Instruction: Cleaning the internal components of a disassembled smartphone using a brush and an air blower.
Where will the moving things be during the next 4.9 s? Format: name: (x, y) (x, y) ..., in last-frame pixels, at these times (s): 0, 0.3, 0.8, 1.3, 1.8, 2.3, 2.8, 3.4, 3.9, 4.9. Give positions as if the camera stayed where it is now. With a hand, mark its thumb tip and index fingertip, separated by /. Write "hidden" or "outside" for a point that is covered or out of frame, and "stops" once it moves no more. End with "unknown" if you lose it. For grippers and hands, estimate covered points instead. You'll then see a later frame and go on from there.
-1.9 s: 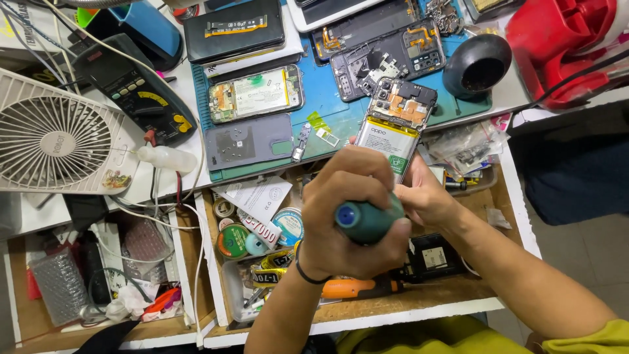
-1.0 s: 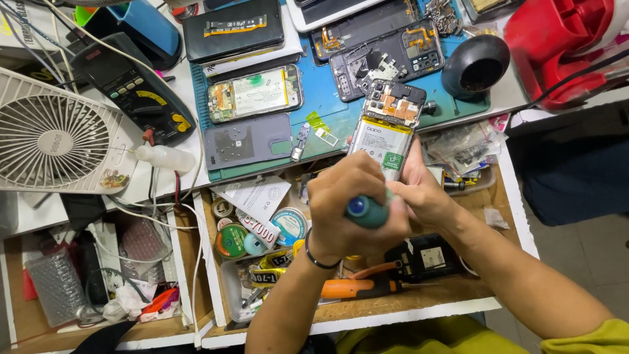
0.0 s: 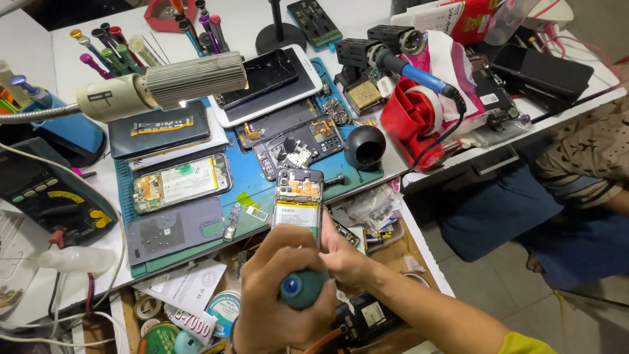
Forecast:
opened Oppo smartphone with exposed battery: (297, 213) (298, 213) (301, 207) (300, 208) (297, 213) (299, 242) (299, 258) (308, 274) (308, 284) (313, 278)
teal rubber air blower: (303, 286) (268, 279) (283, 265) (282, 255) (266, 264) (217, 237) (256, 258) (265, 249) (276, 243) (276, 242)
left hand: (332, 277)/(314, 271) (293, 265)/(273, 270) (308, 250)/(290, 254) (307, 243)/(287, 249) (283, 243)/(264, 264) (206, 234)/(187, 208) (282, 233)/(261, 259) (292, 233)/(269, 245) (300, 229)/(283, 228) (300, 227)/(284, 228)
right hand: (301, 262)/(297, 205) (303, 255)/(301, 200) (303, 253)/(306, 193) (303, 252)/(306, 193) (302, 257)/(302, 201) (317, 225)/(298, 228) (298, 242)/(289, 235) (297, 243)/(287, 235) (294, 243)/(284, 233) (291, 233)/(291, 235)

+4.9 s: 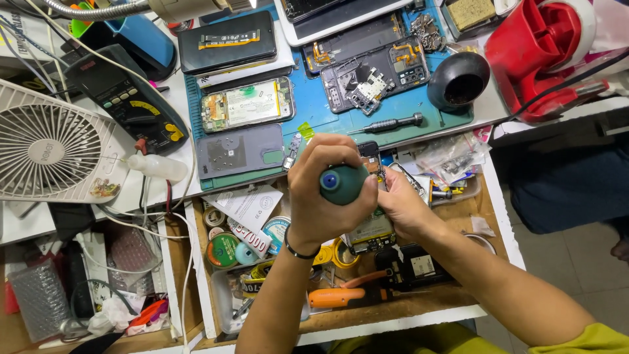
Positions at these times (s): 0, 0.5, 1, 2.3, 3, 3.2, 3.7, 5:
opened Oppo smartphone with exposed battery: (371, 224) (370, 218) (368, 219) (359, 235) (357, 233) (357, 232) (359, 244) (358, 248)
teal rubber air blower: (343, 183) (337, 185) (333, 192) (334, 186) (332, 192) (328, 193) (341, 192) (347, 202)
left hand: (372, 171)/(354, 169) (363, 169)/(345, 175) (363, 174)/(344, 193) (369, 174)/(342, 173) (363, 177)/(339, 192) (357, 178)/(331, 191) (375, 180)/(349, 184) (383, 191)/(361, 194)
right hand: (353, 174)/(353, 177) (352, 179)/(353, 180) (348, 189)/(346, 183) (368, 180)/(350, 163) (366, 193)/(339, 181) (364, 193)/(339, 180) (361, 192)/(338, 184) (362, 189)/(340, 187)

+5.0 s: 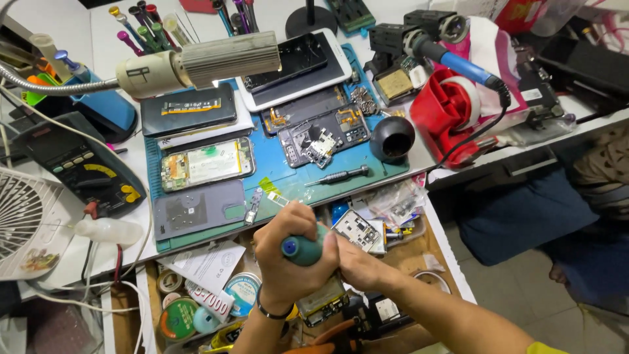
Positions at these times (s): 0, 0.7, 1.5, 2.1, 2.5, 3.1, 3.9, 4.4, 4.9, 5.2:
opened Oppo smartphone with exposed battery: (320, 293) (321, 295) (319, 285) (322, 284) (322, 282) (324, 276) (330, 262) (347, 197) (332, 209) (324, 221)
teal rubber air blower: (304, 247) (303, 250) (278, 237) (280, 233) (281, 234) (282, 232) (280, 236) (275, 249) (249, 241) (249, 241)
left hand: (335, 234)/(316, 238) (332, 236)/(315, 235) (321, 218)/(303, 229) (323, 217)/(310, 221) (322, 219)/(307, 226) (320, 219)/(304, 226) (319, 219)/(304, 230) (312, 250)/(293, 236) (296, 236)/(275, 196) (313, 232)/(296, 188)
right hand: (320, 235)/(300, 234) (317, 234)/(296, 233) (318, 237)/(297, 230) (320, 230)/(302, 223) (319, 227)/(304, 221) (314, 229)/(304, 215) (316, 228)/(314, 218) (365, 193)/(356, 165) (340, 216)/(339, 180) (329, 224)/(330, 185)

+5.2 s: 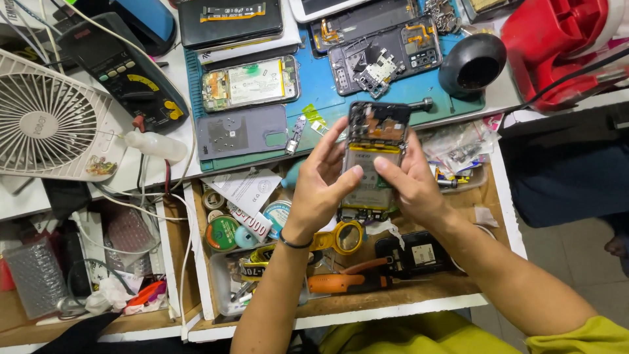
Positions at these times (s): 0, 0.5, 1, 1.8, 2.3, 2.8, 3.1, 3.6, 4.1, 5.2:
opened Oppo smartphone with exposed battery: (374, 162) (380, 122) (362, 188) (365, 194) (376, 193) (378, 193) (377, 194) (381, 198) stops
left hand: (360, 173)/(345, 122) (331, 164)/(307, 124) (300, 165)/(298, 123) (330, 165)/(324, 126) (356, 178)/(352, 137) (357, 180)/(362, 158) (355, 180)/(363, 160) (349, 186)/(352, 163) (352, 192)/(354, 170) (357, 197)/(359, 171)
right hand: (379, 167)/(385, 123) (425, 168)/(422, 128) (390, 159)/(334, 187) (373, 175)/(349, 180) (367, 177)/(369, 178) (366, 177)/(373, 180) (367, 178)/(375, 182) (363, 189)/(370, 177) (363, 197)/(364, 179) (365, 197)/(358, 168)

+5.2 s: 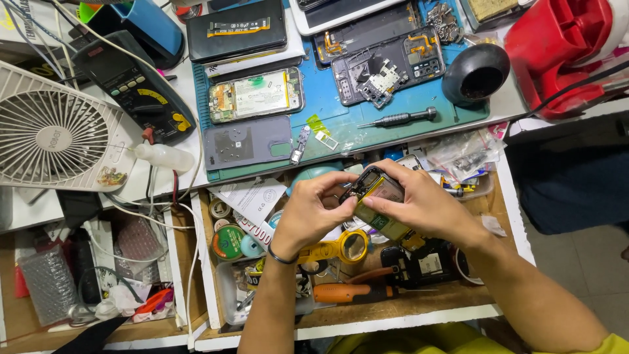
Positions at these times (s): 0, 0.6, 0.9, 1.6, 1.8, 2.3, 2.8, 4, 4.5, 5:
opened Oppo smartphone with exposed battery: (385, 207) (378, 151) (369, 177) (375, 196) (378, 196) (376, 196) (370, 193) (379, 194) (375, 194) (360, 189)
left hand: (361, 205)/(363, 178) (367, 193)/(348, 163) (354, 180)/(343, 150) (367, 177)/(369, 166) (370, 178)/(374, 167) (366, 182)/(370, 174) (355, 180)/(360, 169) (370, 180)/(373, 168) (362, 178)/(366, 168) (353, 178)/(350, 168)
right hand: (369, 204)/(362, 175) (413, 164)/(391, 132) (380, 179)/(370, 157) (368, 178)/(372, 178) (370, 179)/(376, 181) (371, 181)/(377, 185) (364, 192)/(369, 179) (372, 180)/(380, 176) (379, 181)/(383, 174) (371, 190)/(364, 165)

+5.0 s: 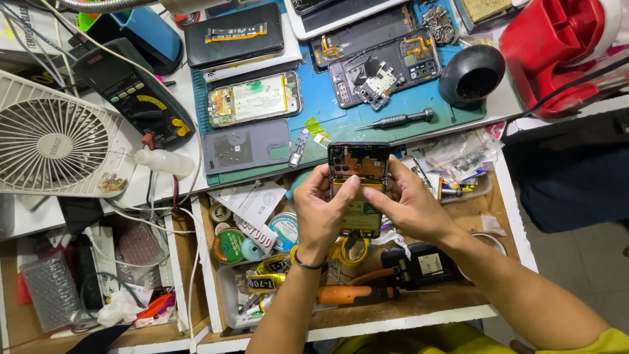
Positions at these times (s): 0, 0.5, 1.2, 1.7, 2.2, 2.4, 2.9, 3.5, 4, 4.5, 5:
left hand: (351, 180)/(348, 170) (362, 181)/(358, 175) (359, 178)/(357, 172) (360, 182)/(358, 175) (365, 184)/(359, 175) (361, 184)/(358, 175) (359, 186)/(358, 174) (364, 188)/(359, 179) (364, 189)/(358, 181) (361, 190)/(358, 177) (358, 191)/(357, 177)
right hand: (368, 192)/(362, 167) (373, 185)/(363, 171) (370, 184)/(359, 169) (374, 185)/(361, 174) stops

